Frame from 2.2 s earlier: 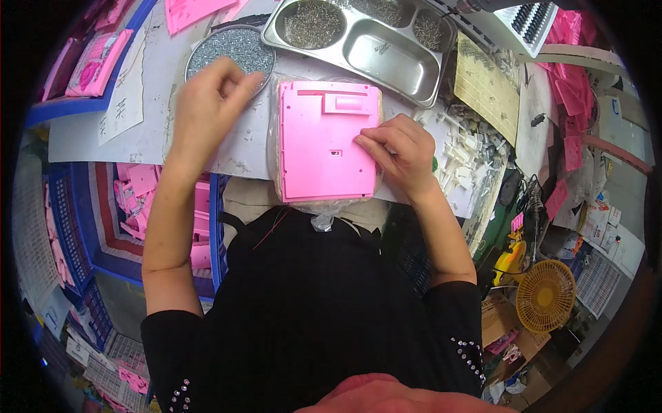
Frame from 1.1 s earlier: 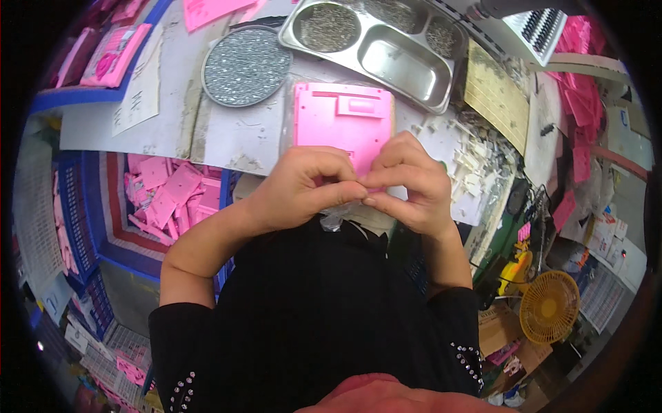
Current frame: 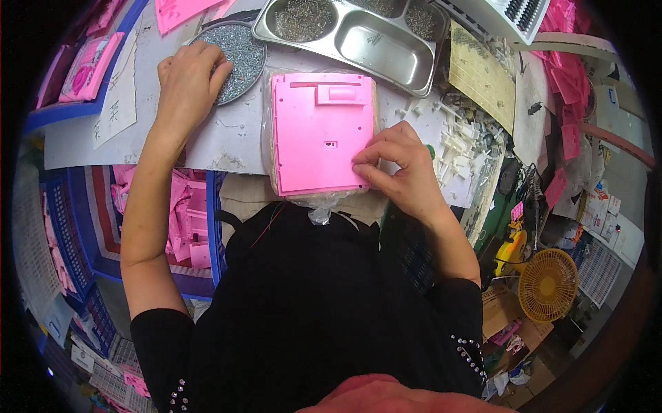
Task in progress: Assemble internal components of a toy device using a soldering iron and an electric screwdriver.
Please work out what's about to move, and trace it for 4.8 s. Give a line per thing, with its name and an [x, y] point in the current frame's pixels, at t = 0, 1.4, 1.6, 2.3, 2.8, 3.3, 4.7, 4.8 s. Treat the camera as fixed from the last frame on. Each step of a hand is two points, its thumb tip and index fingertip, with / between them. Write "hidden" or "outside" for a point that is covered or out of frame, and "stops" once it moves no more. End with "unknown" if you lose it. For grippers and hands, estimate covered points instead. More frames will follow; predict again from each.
grey electric screwdriver: hidden [522, 234] [521, 228] [527, 216] [485, 223] [499, 226] [464, 45] [516, 65]
left hand: [228, 63]/[218, 62] [341, 189]/[338, 179] [340, 190]/[337, 181] [361, 215]/[361, 205] [320, 147]/[307, 148] [324, 154]/[308, 152] [323, 162]/[314, 159] [322, 161]/[317, 156]
right hand: [362, 168]/[360, 160] [476, 286]/[511, 199] [471, 289]/[495, 204] [473, 252]/[464, 170] [409, 215]/[425, 180] [399, 216]/[414, 199] [382, 50]/[380, 26] [434, 59]/[421, 10]

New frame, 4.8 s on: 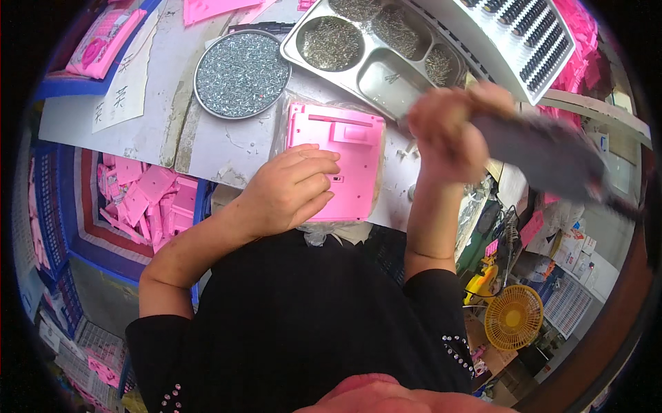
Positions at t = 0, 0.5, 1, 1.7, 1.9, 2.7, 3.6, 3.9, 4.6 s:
grey electric screwdriver: [522, 148] [449, 206] [444, 98] [440, 102] [406, 115] [420, 195] [329, 252] [368, 282] [333, 307]
left hand: [327, 192]/[323, 187] [306, 172]/[312, 165] [245, 84]/[239, 75] [263, 115]/[253, 110] [267, 131]/[261, 125] [291, 164]/[282, 154] [271, 151]/[266, 147] [288, 196]/[288, 191] [280, 188]/[299, 179]
right hand: [459, 141]/[461, 90] [398, 252]/[393, 174] [349, 90]/[365, 55] [332, 92]/[348, 89] [298, 115]/[321, 107] [332, 209]/[335, 144] [273, 221]/[277, 205] [317, 282]/[319, 228] [281, 261]/[293, 245]

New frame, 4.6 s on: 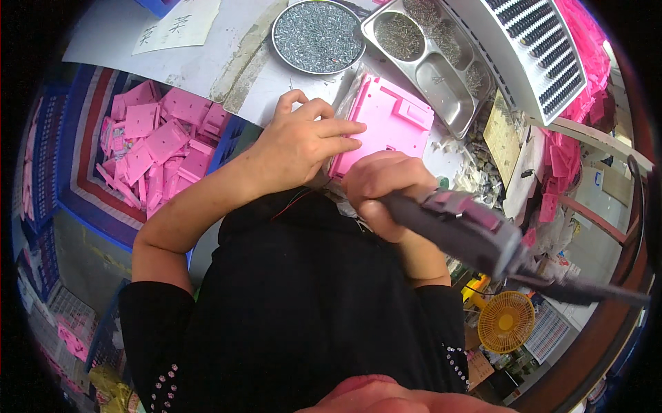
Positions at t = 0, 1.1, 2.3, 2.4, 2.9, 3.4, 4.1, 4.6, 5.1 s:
closed pink toy case: [381, 132] [413, 143] [139, 183] hidden hidden hidden hidden hidden hidden
grey electric screwdriver: [445, 225] [501, 168] [530, 183] [530, 174] [530, 153] [551, 84] stops
open pink toy case with circuit board: hidden hidden outside outside hidden [445, 114] [388, 140] [387, 137] [386, 136]
left hand: [329, 150]/[351, 144] [376, 164]/[400, 151] [137, 176]/[136, 169] [162, 160]/[145, 151] unknown
right hand: [352, 204]/[370, 187] [470, 135]/[485, 123] [515, 170]/[528, 144] [513, 161]/[524, 134] [516, 143]/[530, 119] [405, 135]/[403, 93] [388, 127]/[414, 132] [390, 271]/[407, 259] [361, 194]/[369, 166]

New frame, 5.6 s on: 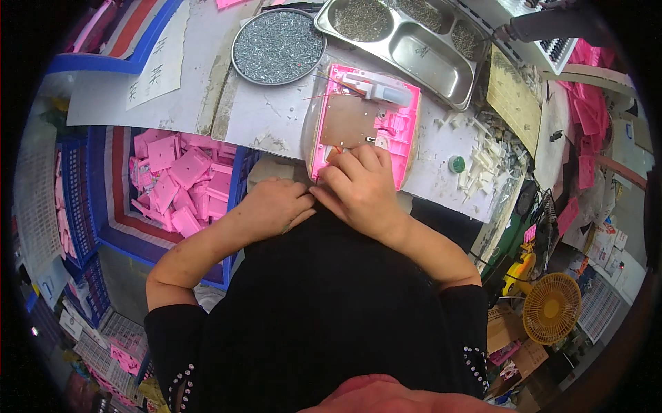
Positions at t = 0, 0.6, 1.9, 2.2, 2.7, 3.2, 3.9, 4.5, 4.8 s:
white plastic latch: hidden hidden hidden hidden hidden [489, 148] [429, 70] [436, 48] [465, 107]
left hand: [307, 214]/[304, 204] [314, 185]/[315, 175] [314, 183]/[315, 173] [311, 187]/[314, 171] [385, 63]/[384, 52] [414, 50]/[421, 44] [425, 57]/[422, 51] [431, 32]/[409, 47] [397, 88]/[366, 79]
right hand: [322, 189]/[326, 173] [520, 39]/[523, 40] [375, 176]/[384, 172] [416, 171]/[420, 162] [476, 146]/[484, 141] [479, 149]/[487, 144] [439, 56]/[420, 75] [430, 60]/[443, 56] [445, 111]/[451, 95]

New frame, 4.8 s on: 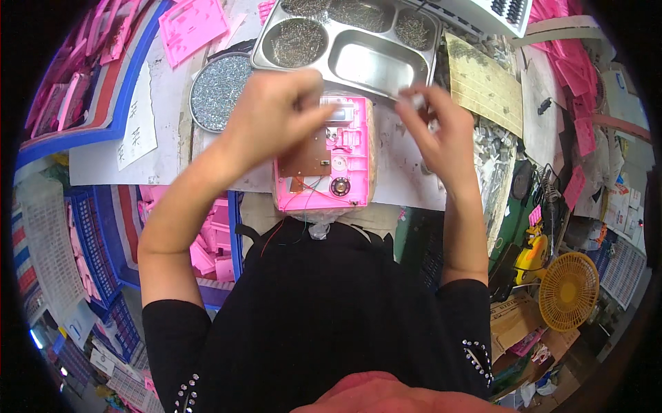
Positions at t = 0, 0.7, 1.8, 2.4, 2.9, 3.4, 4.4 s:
white plastic latch: [416, 102] [359, 205] [361, 167] [346, 166] [344, 162] [333, 163] hidden
left hand: [331, 108]/[297, 110] [330, 208]/[332, 215] [307, 169]/[307, 162] [311, 167]/[308, 163] [311, 167]/[309, 162] [314, 173]/[309, 167] [318, 174]/[311, 169]
right hand: [395, 112]/[399, 94] [364, 215]/[355, 197] [377, 177]/[373, 159] [364, 172]/[359, 158] [366, 174]/[358, 157] [339, 149]/[340, 138] [337, 142]/[339, 132]

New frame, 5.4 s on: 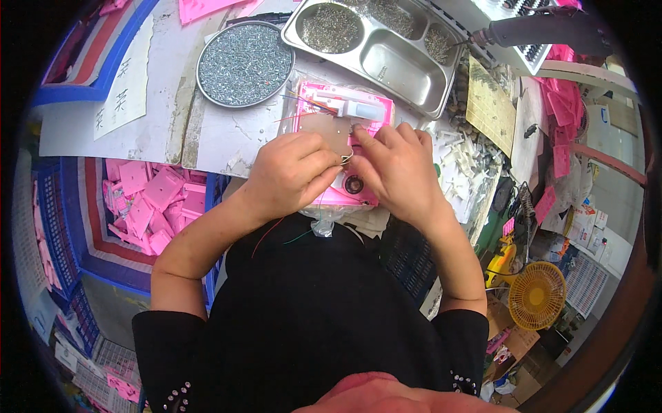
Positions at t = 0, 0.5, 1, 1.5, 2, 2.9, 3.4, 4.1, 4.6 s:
small silver motor: hidden hidden hidden hidden [528, 93] [473, 193] [438, 173] [433, 168] [426, 170]
left hand: [333, 172]/[333, 163] [331, 171]/[332, 162] [308, 163]/[312, 157] [286, 191]/[289, 175] [318, 155]/[325, 142] [491, 111]/[493, 108] [495, 120]/[497, 113] [353, 160]/[357, 154] [350, 176]/[349, 172]
right hand: [358, 159]/[360, 133] [357, 159]/[355, 145] [514, 111]/[514, 107] [497, 83]/[499, 83] [529, 91]/[521, 92] [477, 207]/[472, 172] [438, 184]/[443, 165] [439, 176]/[436, 157] [431, 178]/[427, 160]

